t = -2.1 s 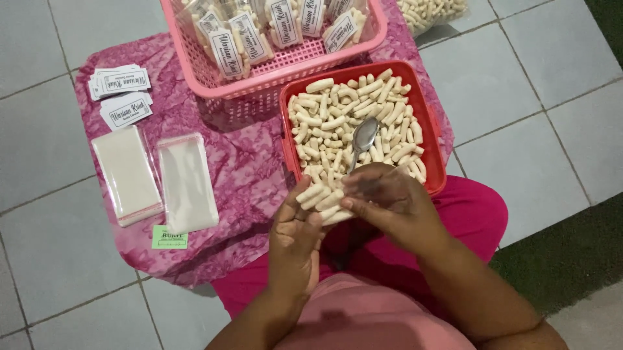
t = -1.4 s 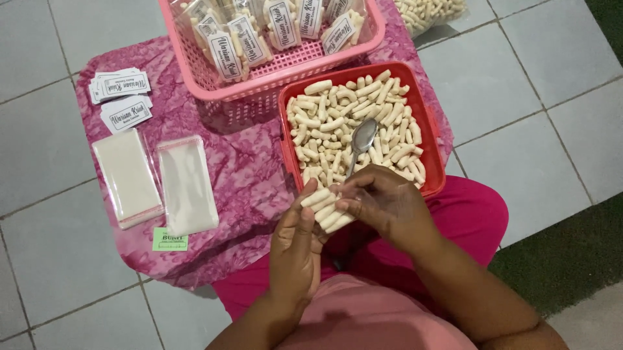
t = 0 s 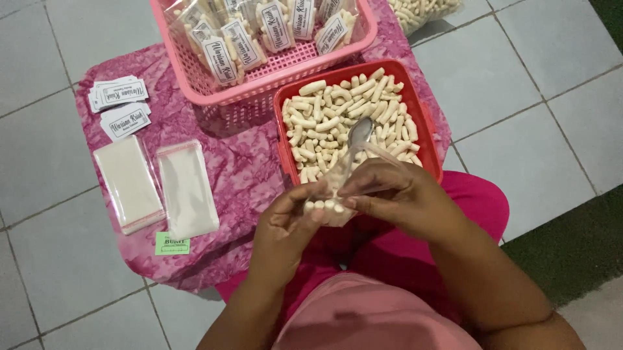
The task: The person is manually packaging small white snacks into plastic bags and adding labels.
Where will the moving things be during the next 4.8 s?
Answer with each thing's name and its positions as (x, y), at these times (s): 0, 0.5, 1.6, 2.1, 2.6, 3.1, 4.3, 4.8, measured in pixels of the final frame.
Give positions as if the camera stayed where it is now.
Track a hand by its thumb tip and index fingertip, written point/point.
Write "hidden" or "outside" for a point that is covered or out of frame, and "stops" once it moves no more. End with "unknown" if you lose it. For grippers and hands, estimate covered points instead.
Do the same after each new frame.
clear plastic bag of white snacks: (333, 197) (330, 198) (288, 196) (273, 195) (270, 191) (275, 195) (311, 204) (324, 204)
metal spoon: (351, 154) (351, 154) (362, 148) (406, 127) (381, 153) (389, 139) (390, 145) (403, 161)
left hand: (321, 214)/(323, 186) (319, 201)/(316, 189) (237, 211)/(255, 175) (249, 214)/(244, 180) (240, 214)/(238, 175) (241, 216)/(244, 177) (280, 226)/(289, 183) (293, 223)/(309, 182)
right hand: (354, 208)/(346, 197) (348, 214)/(343, 192) (356, 199)/(340, 190) (442, 135)/(439, 128) (410, 137)/(406, 126) (420, 114)/(418, 106) (437, 116)/(433, 102) (466, 157)/(475, 144)

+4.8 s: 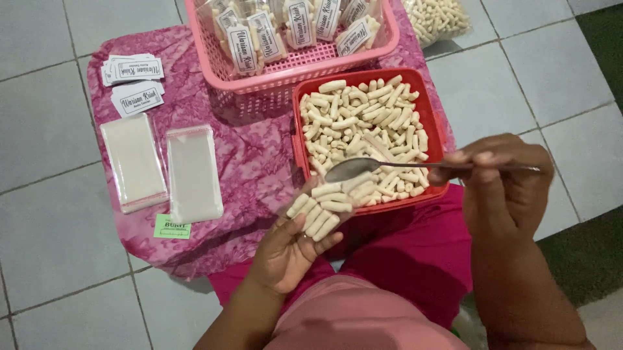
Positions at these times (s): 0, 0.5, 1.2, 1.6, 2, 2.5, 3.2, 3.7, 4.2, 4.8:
clear plastic bag of white snacks: (333, 202) (334, 201) (344, 205) (342, 205) (346, 206) (343, 205) (346, 206) (346, 207) (346, 210) (341, 212)
metal spoon: (419, 165) (463, 175) (449, 172) (442, 166) (425, 175) (465, 166) (458, 175) (428, 190) (425, 198) (436, 201)
left hand: (303, 218)/(319, 180) (300, 219)/(316, 183) (313, 221)/(333, 190) (317, 225)/(338, 194) (322, 225)/(342, 197) (318, 226)/(334, 197) (318, 223)/(333, 196) (321, 218)/(339, 197) (323, 220)/(339, 199) (332, 229)/(328, 202)
right hand: (481, 166)/(492, 154) (552, 179)/(563, 169) (511, 162)/(511, 152) (511, 167)/(515, 153) (481, 179)/(484, 166) (546, 166)/(549, 153) (521, 179)/(534, 169) (482, 206)/(487, 193) (485, 213)/(484, 203) (507, 221)/(506, 205)

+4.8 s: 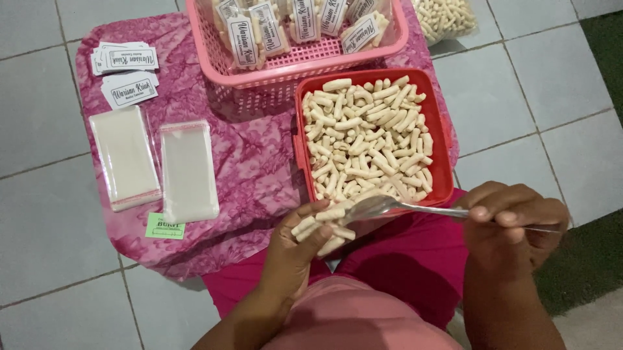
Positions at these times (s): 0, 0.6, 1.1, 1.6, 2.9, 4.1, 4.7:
clear plastic bag of white snacks: (339, 216) (333, 214) (332, 214) (335, 213) (303, 196) (319, 195) (323, 202)
metal spoon: (440, 211) (445, 209) (438, 208) (426, 209) (417, 163) (441, 143) (472, 152)
left hand: (329, 233)/(326, 205) (313, 220)/(320, 205) (316, 218)/(319, 202) (325, 230)/(325, 198) (286, 216)/(296, 191) (301, 220)/(307, 185) (301, 225)/(313, 191)
right hand: (514, 235)/(513, 219) (524, 231)/(520, 218) (505, 223)/(504, 211) (482, 223)/(480, 212) (445, 153)/(447, 142) (490, 127)/(496, 109) (538, 158)/(560, 135)

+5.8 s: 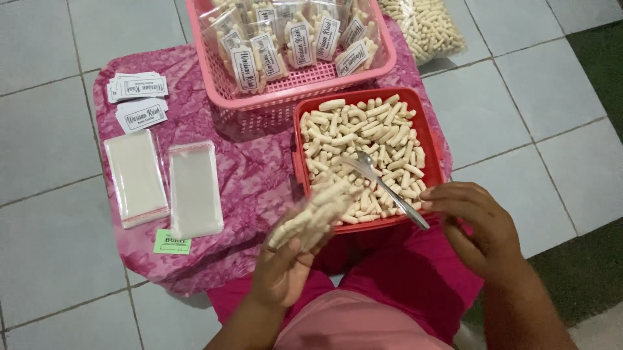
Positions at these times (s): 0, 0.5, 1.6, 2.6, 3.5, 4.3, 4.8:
clear plastic bag of white snacks: (313, 211) (325, 206) (337, 235) (341, 230) stops
left hand: (303, 245)/(301, 203) (305, 234)/(330, 210) (337, 251)/(338, 229) (322, 235)/(331, 222) (340, 252)/(333, 215) (338, 252)/(332, 214) (336, 249)/(326, 211)
right hand: (449, 226)/(430, 205) (378, 201)/(377, 176) (352, 215)/(347, 197) (359, 213)/(357, 200) (362, 204)/(364, 196) (359, 217)/(356, 190) (354, 225)/(352, 186)

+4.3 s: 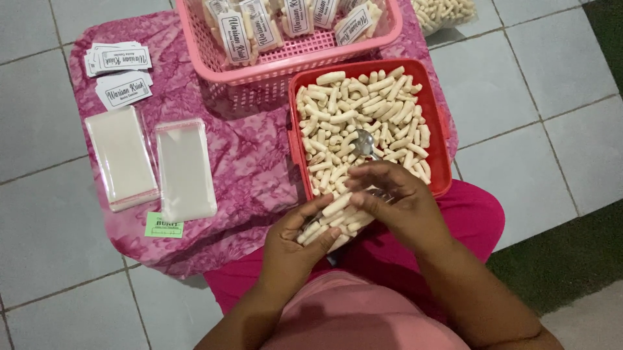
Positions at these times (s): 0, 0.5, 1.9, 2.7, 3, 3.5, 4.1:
clear plastic bag of white snacks: (340, 217) (337, 215) (319, 207) (315, 223) (309, 223) (328, 235) (327, 228)
left hand: (335, 237)/(330, 198) (334, 235)/(323, 195) (323, 223)/(316, 196) (315, 223)/(313, 197) (310, 215)/(307, 202) (336, 232)/(333, 210) (323, 221)/(325, 207)
right hand: (357, 202)/(355, 173) (352, 210)/(350, 169) (335, 236)/(335, 194) (340, 236)/(334, 202) (338, 236)/(334, 202) (347, 221)/(339, 201) (343, 227)/(334, 207)

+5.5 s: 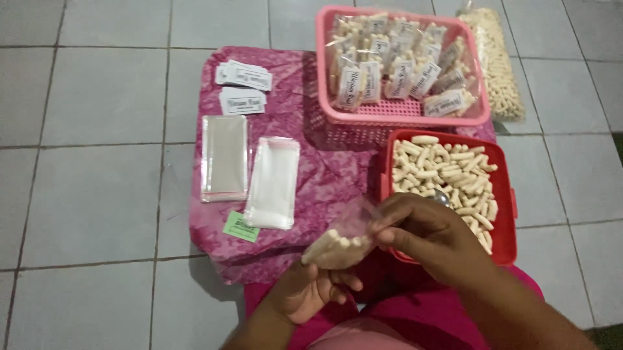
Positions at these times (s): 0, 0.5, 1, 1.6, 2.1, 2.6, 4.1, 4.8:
clear plastic bag of white snacks: (343, 241) (220, 226) (214, 231) (222, 230) (225, 231) (225, 235) (420, 266) (386, 224)
white printed paper label: (252, 79) (252, 79) (243, 78) (250, 85) (250, 84) (260, 88) (471, 252) (526, 206)
left hand: (312, 267)/(349, 254) (213, 258)/(230, 231) (200, 259)/(222, 232) (209, 258)/(230, 232) (213, 260)/(232, 232) (215, 266)/(232, 237) (373, 256)/(400, 239) (360, 242)/(355, 214)
right hand: (385, 238)/(378, 233) (249, 125)/(245, 119) (257, 86)/(257, 68) (259, 96)/(256, 75) (266, 80)/(260, 76) (268, 85)/(267, 79) (484, 280)/(474, 277) (521, 232)/(527, 214)

